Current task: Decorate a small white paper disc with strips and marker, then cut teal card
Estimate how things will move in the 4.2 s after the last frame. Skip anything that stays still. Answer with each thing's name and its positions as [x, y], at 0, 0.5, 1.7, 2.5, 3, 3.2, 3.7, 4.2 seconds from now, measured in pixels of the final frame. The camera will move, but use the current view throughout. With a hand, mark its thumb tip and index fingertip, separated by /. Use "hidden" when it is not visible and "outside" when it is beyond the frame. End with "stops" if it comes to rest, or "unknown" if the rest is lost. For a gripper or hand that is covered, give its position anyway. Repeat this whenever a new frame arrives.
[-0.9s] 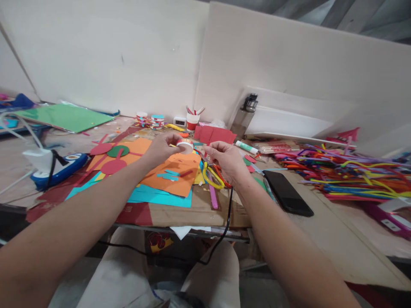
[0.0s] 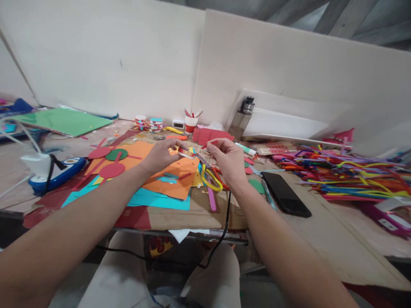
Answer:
white paper disc with teal back and strips: [185, 154] [188, 156] [188, 154] [187, 154] [188, 149] [189, 148] [192, 152] [194, 153]
small red paper strip: [203, 148] [196, 151] [194, 153] [193, 153] [204, 147] [205, 146] [204, 148] [205, 149]
left hand: [184, 153]/[186, 150] [184, 154]/[188, 153] [183, 155]/[189, 153] [182, 154]/[188, 153] [190, 153]/[184, 147] [192, 152]/[186, 145] [191, 146]/[190, 148] [187, 141]/[190, 146]
right hand: [208, 144]/[208, 146] [197, 151]/[198, 151] [195, 153]/[197, 153] [194, 157]/[193, 155] [192, 155]/[204, 136] [193, 153]/[199, 148] [195, 153]/[198, 158] [196, 153]/[201, 159]

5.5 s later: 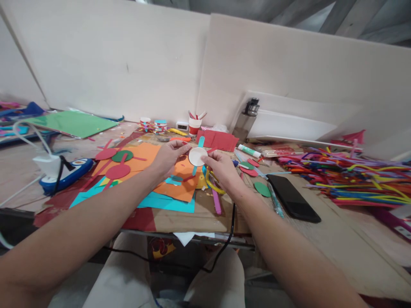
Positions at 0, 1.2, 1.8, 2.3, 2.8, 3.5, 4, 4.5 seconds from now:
white paper disc with teal back and strips: [198, 157] [199, 156] [201, 154] [190, 143] [183, 139] stops
small red paper strip: [210, 152] [211, 152] [212, 151] [201, 155] [188, 170] [188, 169] [189, 177] [189, 177]
left hand: [193, 145]/[188, 148] [191, 144]/[188, 148] [191, 141]/[196, 150] [190, 145]/[186, 147] [184, 142]/[179, 142] stops
right hand: [202, 157]/[206, 162] [204, 156]/[208, 161] [205, 155]/[209, 161] [199, 157]/[199, 157] [193, 173]/[193, 176] [195, 173]/[191, 169] [227, 156]/[232, 158] [229, 159]/[228, 158]

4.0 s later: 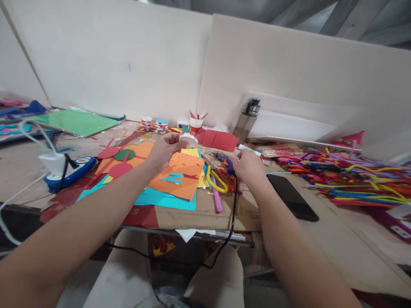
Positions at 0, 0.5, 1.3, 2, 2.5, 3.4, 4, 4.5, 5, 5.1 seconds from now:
white paper disc with teal back and strips: [188, 140] [187, 140] [183, 140] [184, 142] [184, 142] [181, 140] [179, 135] [181, 142] [189, 153] [189, 153]
blue hot glue gun: [229, 163] [232, 156] [233, 141] [231, 142] [230, 142] [227, 160] [232, 161] stops
small red paper strip: [191, 176] [191, 176] [191, 176] [191, 176] [191, 176] [191, 176] [189, 174] [193, 172] [201, 159] [202, 156]
left hand: [189, 143]/[183, 141] [187, 142]/[183, 144] [180, 140]/[178, 131] [181, 141]/[181, 134] [183, 142]/[181, 134] [186, 144]/[185, 135] [181, 139]/[179, 134] [184, 146]/[184, 138] [189, 152]/[188, 146] [190, 152]/[189, 147]
right hand: [228, 156]/[233, 158] [230, 159]/[229, 158] [226, 149]/[226, 151] [224, 151]/[222, 151] [224, 151]/[224, 153] [226, 159]/[229, 160] [196, 175]/[192, 175] [197, 173]/[194, 175] [201, 165]/[201, 164] [203, 162]/[203, 161]

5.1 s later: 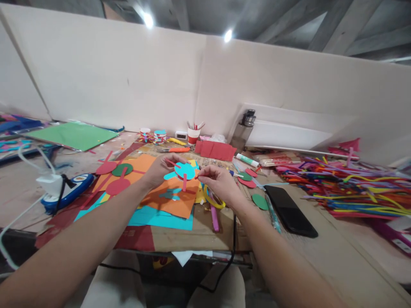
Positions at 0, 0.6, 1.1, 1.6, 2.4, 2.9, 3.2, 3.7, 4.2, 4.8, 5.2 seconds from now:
white paper disc with teal back and strips: [185, 170] [185, 171] [185, 175] [186, 174] [184, 172] [184, 169] [188, 160] [188, 162] stops
small red paper strip: [196, 175] [202, 169] [197, 173] [199, 171] [195, 174] [194, 172] [204, 164] [201, 169] [199, 172] stops
right hand: [198, 178]/[199, 178] [204, 168]/[206, 168] [198, 174]/[199, 174] [201, 171]/[203, 170] [196, 175]/[193, 176] [196, 175]/[195, 174] [195, 174]/[196, 166] [210, 157]/[198, 170] [200, 169]/[198, 169] [197, 170]/[197, 173] [200, 172]/[198, 171]

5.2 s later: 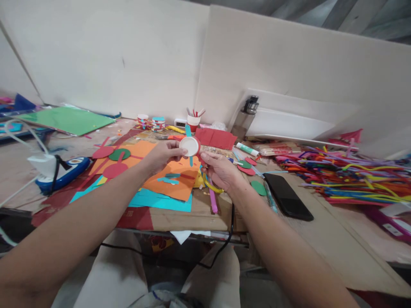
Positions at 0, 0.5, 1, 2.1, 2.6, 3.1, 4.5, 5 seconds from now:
white paper disc with teal back and strips: [189, 146] [190, 149] [190, 148] [193, 151] [184, 142] [181, 148] [179, 153] [179, 153]
blue hot glue gun: [229, 160] [229, 160] [229, 160] [229, 160] [219, 158] [226, 155] [222, 143] [222, 144]
small red paper strip: [200, 155] [200, 158] [200, 157] hidden [196, 153] [193, 158] [191, 163] [191, 164]
left hand: [188, 152]/[186, 152] [189, 153]/[185, 154] [189, 152]/[185, 153] [191, 150]/[187, 154] [181, 143]/[177, 145] [181, 150]/[180, 142] stops
right hand: [200, 155]/[198, 155] [200, 153]/[201, 158] [200, 154]/[199, 155] [197, 153]/[194, 154] [219, 159]/[225, 159] [228, 160]/[226, 156] [219, 158]/[216, 151] [218, 158]/[216, 151]

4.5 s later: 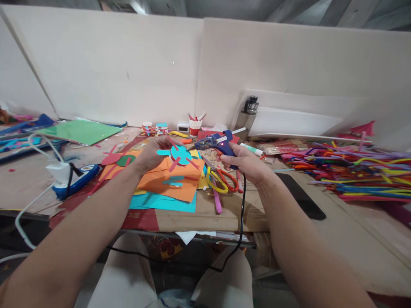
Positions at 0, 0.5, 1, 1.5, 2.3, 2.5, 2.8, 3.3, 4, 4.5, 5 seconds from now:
white paper disc with teal back and strips: [181, 155] [181, 155] [180, 156] [180, 151] [181, 155] [181, 158] [184, 161] [187, 164] [188, 165] [189, 165] [188, 147]
blue hot glue gun: [222, 143] [222, 144] [223, 143] [222, 159] [227, 162] [227, 162] [227, 162] [227, 162] [227, 162] [227, 162] hidden
small red paper strip: [193, 164] [194, 166] [192, 166] [193, 161] [192, 166] [192, 168] [194, 171] [198, 174] [200, 175] [200, 174] hidden
small red paper strip: [191, 178] [191, 178] [191, 178] [191, 178] [195, 174] [202, 157] [208, 147] [203, 153] [201, 153] [201, 152] [202, 150]
left hand: [181, 153]/[180, 146] [181, 153]/[180, 146] [180, 154]/[179, 146] [182, 150]/[178, 145] [182, 155]/[180, 148] [182, 156]/[180, 149] [184, 157]/[183, 151] [185, 161]/[185, 155] [187, 161]/[187, 155] [186, 161]/[186, 155] [186, 152]/[183, 151]
right hand: [219, 158]/[217, 151] [219, 158]/[217, 152] [222, 156]/[221, 153] [222, 159]/[228, 158] [197, 179]/[194, 179] [204, 162]/[204, 165] [206, 149]/[213, 152] [197, 152]/[203, 158] [194, 155]/[202, 161] [193, 154]/[200, 161] [210, 140]/[201, 151]

